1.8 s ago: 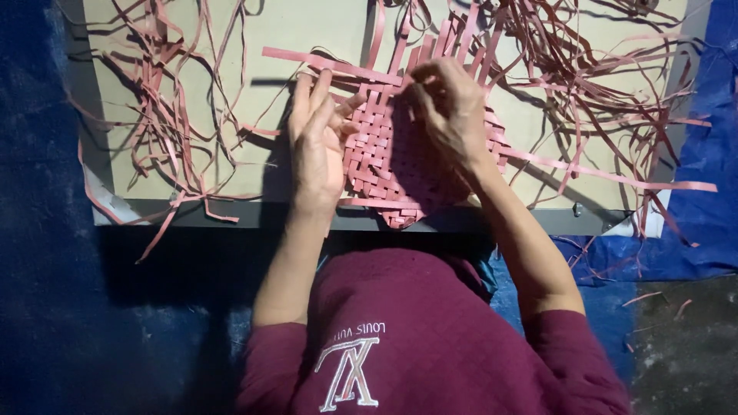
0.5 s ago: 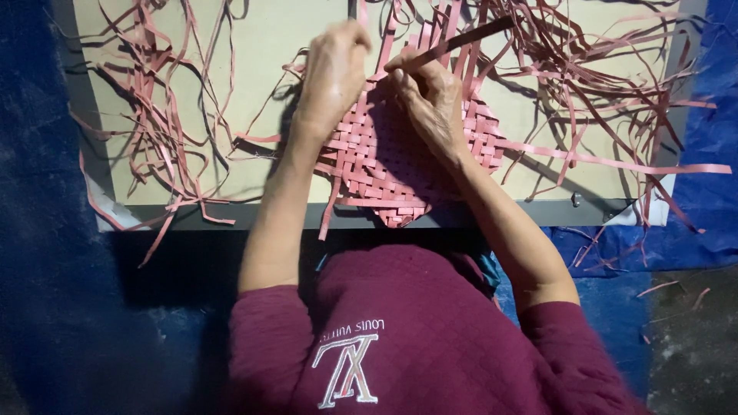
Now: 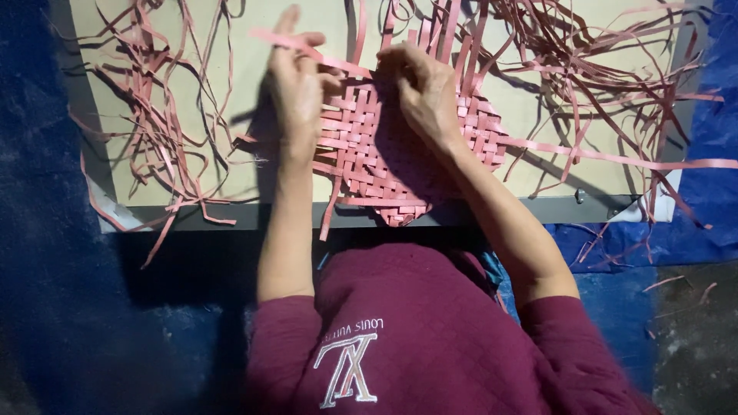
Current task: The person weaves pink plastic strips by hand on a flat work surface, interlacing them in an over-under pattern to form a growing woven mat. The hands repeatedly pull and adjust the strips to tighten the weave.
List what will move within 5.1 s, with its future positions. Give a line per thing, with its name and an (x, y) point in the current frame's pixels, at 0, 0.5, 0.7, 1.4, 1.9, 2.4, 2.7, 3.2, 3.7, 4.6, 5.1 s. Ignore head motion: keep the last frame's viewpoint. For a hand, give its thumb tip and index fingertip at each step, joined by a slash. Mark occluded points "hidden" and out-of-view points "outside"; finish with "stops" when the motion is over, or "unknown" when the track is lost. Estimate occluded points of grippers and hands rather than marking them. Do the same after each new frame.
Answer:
pink woven mat: (406, 145) (409, 146) (409, 147) (408, 147) (409, 147) (409, 147) (411, 147) (410, 144) (407, 150) (391, 159) (394, 156)
pink plastic strip: (321, 58) (318, 67) (320, 71) (336, 65) (337, 67) (320, 65) (320, 65) (318, 61) (308, 82) stops
left hand: (305, 55)/(294, 10) (286, 55)/(240, 29) (290, 60)/(240, 35) (305, 49)/(245, 34) (315, 57)/(262, 26) (334, 70)/(329, 55) (338, 70)/(332, 57) (314, 77)/(313, 78) (319, 170)/(321, 164) (331, 181)/(327, 169) (351, 185)/(327, 166)
right hand: (401, 69)/(382, 59) (454, 32)/(448, 25) (457, 31)/(450, 22) (433, 46)/(426, 39) (424, 68)/(395, 56) (427, 49)/(416, 36) (414, 64)/(390, 55) (391, 71)/(382, 64) (388, 81)/(383, 68) (329, 159)/(325, 131) (354, 135)/(320, 131)

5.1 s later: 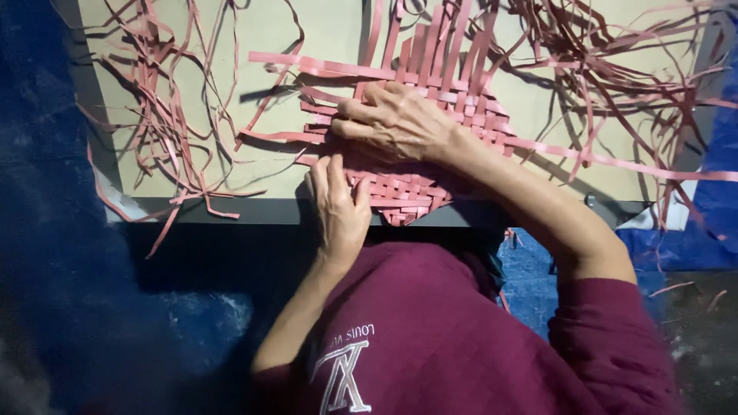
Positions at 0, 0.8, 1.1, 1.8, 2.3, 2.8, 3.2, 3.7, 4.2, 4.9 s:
pink plastic strip: (322, 65) (322, 65) (322, 65) (322, 65) (322, 65) (325, 72) (324, 73) (372, 55) (428, 34) (334, 66)
left hand: (365, 177)/(342, 156) (360, 180)/(341, 153) (352, 179)/(341, 154) (353, 181)/(344, 156) (357, 182)/(345, 156) (350, 182)/(344, 158) (351, 183)/(343, 156) (351, 184)/(344, 158) (348, 185)/(341, 157) (357, 88)/(356, 82)
right hand: (370, 125)/(335, 120) (532, 104)/(518, 91) (489, 95)/(480, 88) (454, 77)/(434, 60) (471, 66)/(458, 53) (428, 82)/(396, 75) (401, 78)/(384, 74) (386, 80)/(398, 83) (400, 62)/(398, 67) (439, 52)/(435, 39)

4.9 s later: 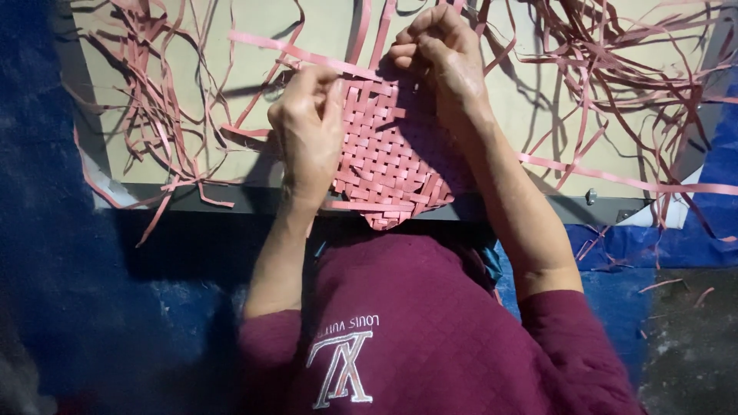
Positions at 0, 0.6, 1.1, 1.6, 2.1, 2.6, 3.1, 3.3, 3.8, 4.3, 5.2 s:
pink woven mat: (401, 149) (403, 145) (402, 147) (405, 144) (406, 145) (402, 145) (401, 146) (404, 143) (412, 148) (416, 154) (414, 158)
pink plastic strip: (309, 56) (325, 68) (339, 81) (320, 68) (310, 84) (312, 49) (306, 54) (309, 51) (315, 54) (312, 60) (308, 71)
left hand: (334, 79)/(333, 73) (343, 69)/(347, 64) (361, 72)/(362, 65) (343, 65)/(345, 65) (341, 73)/(345, 82) (293, 55)/(328, 29) (297, 51)/(267, 19) (242, 66)/(163, 62) (369, 71)/(378, 36) (368, 53)/(383, 44) (373, 62)/(396, 55)
right hand: (421, 45)/(416, 31) (412, 47)/(397, 33) (418, 40)/(410, 21) (417, 31)/(397, 6) (359, 34)/(365, 31) (398, 30)/(390, 7) (456, 43)/(436, 35) (502, 51)/(493, 45) (525, 78)/(513, 71) (451, 105)/(440, 90) (446, 111)/(438, 97)

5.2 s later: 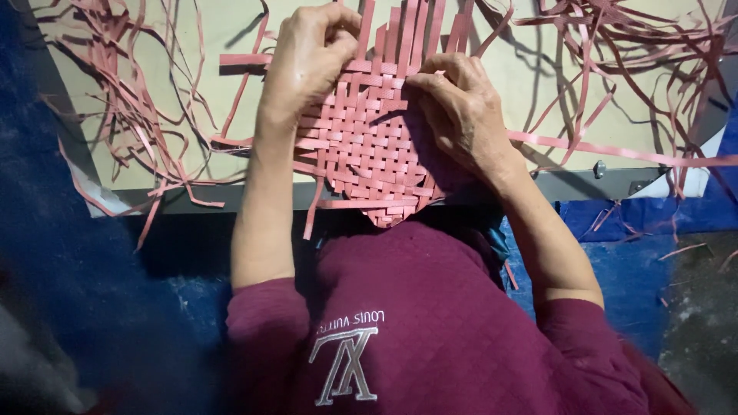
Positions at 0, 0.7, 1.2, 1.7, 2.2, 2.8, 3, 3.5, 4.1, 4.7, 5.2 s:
pink woven mat: (393, 144) (406, 145) (410, 146) (405, 149) (403, 147) (402, 147) (403, 147) (401, 149) (406, 150) stops
pink plastic strip: (271, 60) (293, 69) stops
left hand: (342, 43)/(365, 33) (359, 48)/(359, 53) (363, 53)/(362, 56) (368, 52)/(366, 60) (350, 72)/(371, 56) (356, 65)/(369, 46) (381, 62)/(378, 56) (381, 63)/(377, 57) (383, 85)/(387, 63) (390, 78)/(391, 74) (395, 78)/(397, 65)
right hand: (422, 90)/(413, 77) (565, 43)/(561, 31) (506, 61)/(508, 27) (394, 73)/(406, 6) (407, 69)/(388, 62) (413, 71)/(400, 72) (396, 83)/(393, 48) (408, 33)/(407, 31) (415, 54)/(410, 56) (453, 72)/(445, 61) (440, 91)/(420, 73)

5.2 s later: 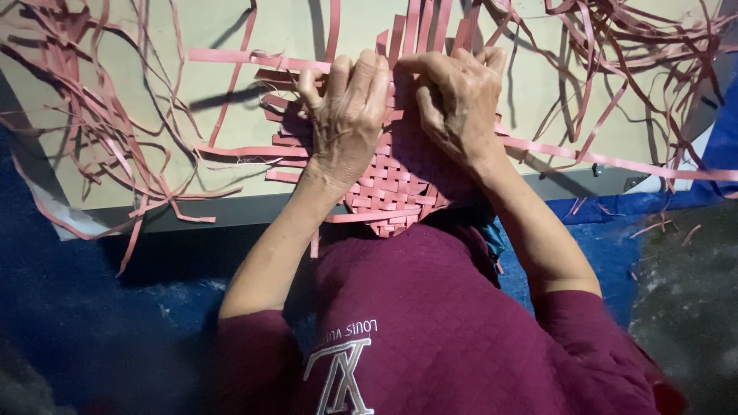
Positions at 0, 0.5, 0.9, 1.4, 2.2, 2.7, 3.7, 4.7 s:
pink woven mat: (397, 151) (398, 151) (398, 153) (398, 157) (390, 165) (397, 166) stops
left hand: (377, 72)/(380, 58) (385, 58)/(411, 44) (406, 62)/(413, 65) (367, 73)/(404, 70) (393, 73)/(399, 69) (414, 103)/(406, 76) (420, 89)/(420, 80) (447, 89)/(438, 81)
right hand: (426, 87)/(404, 67) (419, 82)/(419, 58) (484, 33)/(450, 5) outside (444, 92)/(454, 63) (415, 111)/(434, 74) (512, 71)/(515, 32) (463, 88)/(462, 80)

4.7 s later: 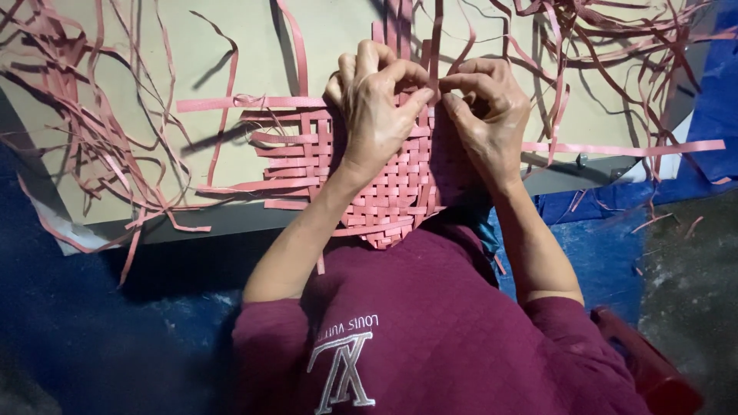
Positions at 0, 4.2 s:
pink woven mat: (390, 169) (374, 164)
right hand: (448, 89)/(446, 81) (452, 40)/(455, 48)

